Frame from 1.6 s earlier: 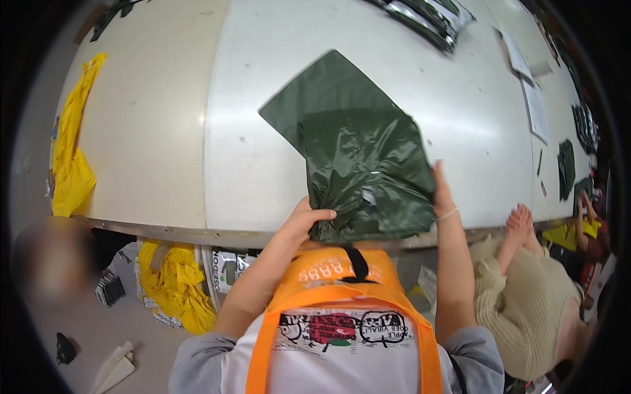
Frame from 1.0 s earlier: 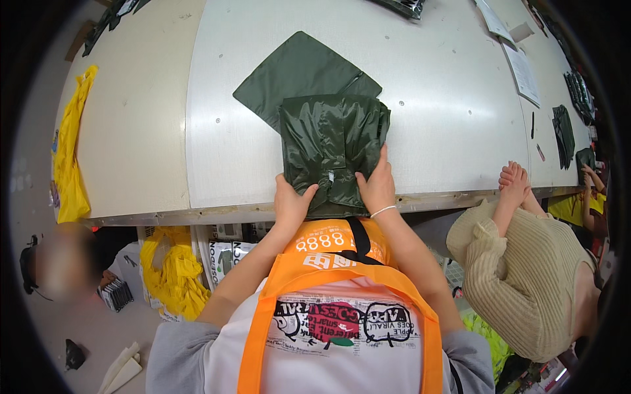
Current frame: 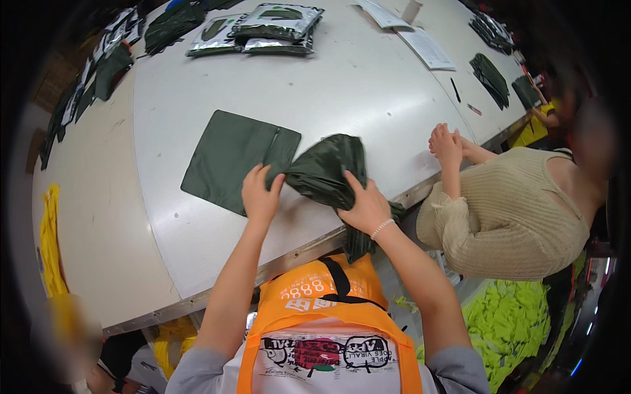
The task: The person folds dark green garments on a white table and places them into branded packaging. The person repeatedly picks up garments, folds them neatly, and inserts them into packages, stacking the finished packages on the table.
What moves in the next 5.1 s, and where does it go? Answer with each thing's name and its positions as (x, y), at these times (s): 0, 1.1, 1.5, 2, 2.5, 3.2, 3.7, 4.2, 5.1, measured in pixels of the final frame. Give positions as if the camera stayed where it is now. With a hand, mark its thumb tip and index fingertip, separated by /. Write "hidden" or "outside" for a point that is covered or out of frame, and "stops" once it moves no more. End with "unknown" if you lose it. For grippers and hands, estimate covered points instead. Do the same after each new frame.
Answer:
folded dark green garment: (333, 179) (282, 235) (287, 207) (321, 242) (302, 228) (281, 215) (259, 213) (258, 223) (273, 184)
dark green zipper pouch: (237, 158) (254, 171) (266, 153) (250, 180) (283, 155) (267, 143) (239, 163) (248, 173) (236, 159)
left hand: (282, 179)/(270, 173) (247, 212)/(247, 213) (258, 216)/(259, 220) (300, 216)/(282, 213) (277, 237)/(263, 206) (248, 234)/(242, 204) (272, 227)/(267, 218) (271, 228)/(272, 220) (265, 228)/(252, 194)
right hand: (344, 211)/(349, 173) (309, 251)/(294, 214) (295, 219)/(292, 186) (298, 216)/(300, 206) (291, 192)/(289, 182) (270, 179)/(274, 164) (262, 174)/(262, 172) (236, 194)/(231, 174) (272, 209)/(264, 204)

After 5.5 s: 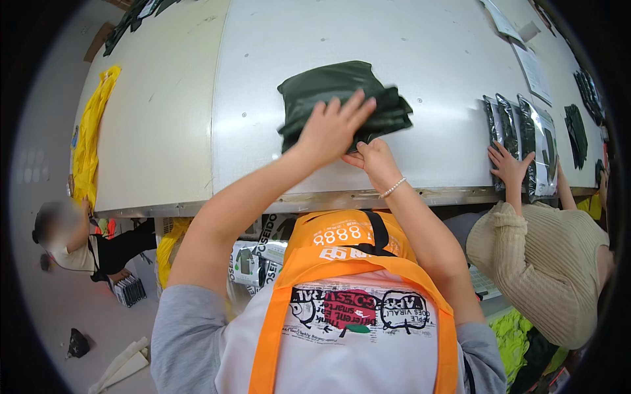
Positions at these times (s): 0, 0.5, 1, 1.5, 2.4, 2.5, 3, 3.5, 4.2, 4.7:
folded dark green garment: (380, 116) (383, 112) (385, 135) (389, 129) (388, 134) (399, 151) (415, 151) (419, 139) hidden hidden
dark green zipper pouch: (325, 89) (331, 88) (339, 110) (353, 111) (368, 109) (365, 122) (372, 133) (368, 137) stops
left hand: (344, 130)/(365, 103) (356, 120)/(374, 99) (369, 158)/(374, 148) (373, 144)/(385, 108) (363, 173)/(369, 169) (362, 187)/(365, 185) (405, 154)/(420, 139) (407, 170)/(413, 152) (408, 170)/(417, 154) (394, 126)/(402, 111)
right hand: (356, 145)/(351, 150) (369, 144)/(367, 139) (401, 155)/(406, 153) (353, 169)/(354, 167) (373, 182)/(373, 179) (380, 189)/(380, 186) (397, 194)/(400, 193) (427, 154)/(431, 152) (414, 150)/(416, 152) (403, 130)/(406, 132)

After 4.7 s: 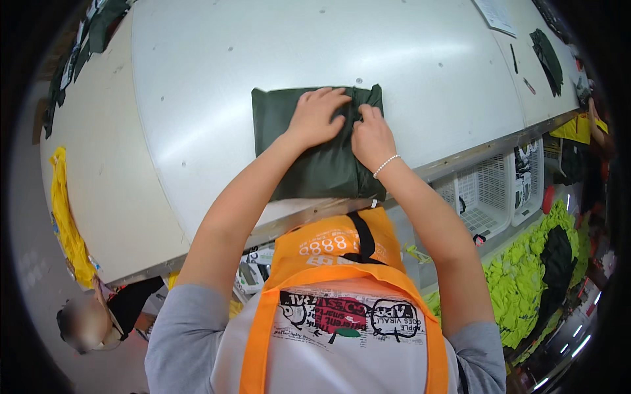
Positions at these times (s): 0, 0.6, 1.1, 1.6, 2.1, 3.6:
dark green zipper pouch: (317, 144) (325, 146) (324, 149) (321, 139) (331, 131) hidden
left hand: (342, 120)/(347, 98) (353, 91)/(344, 97) (349, 86)/(340, 92) (353, 85)/(338, 90) (385, 118)/(371, 114) (302, 269)/(287, 250)
right hand: (354, 122)/(357, 123) (359, 94)/(359, 95) (357, 95)/(356, 93) (370, 167)/(366, 160) (400, 173)/(384, 168) (424, 238)/(425, 228)

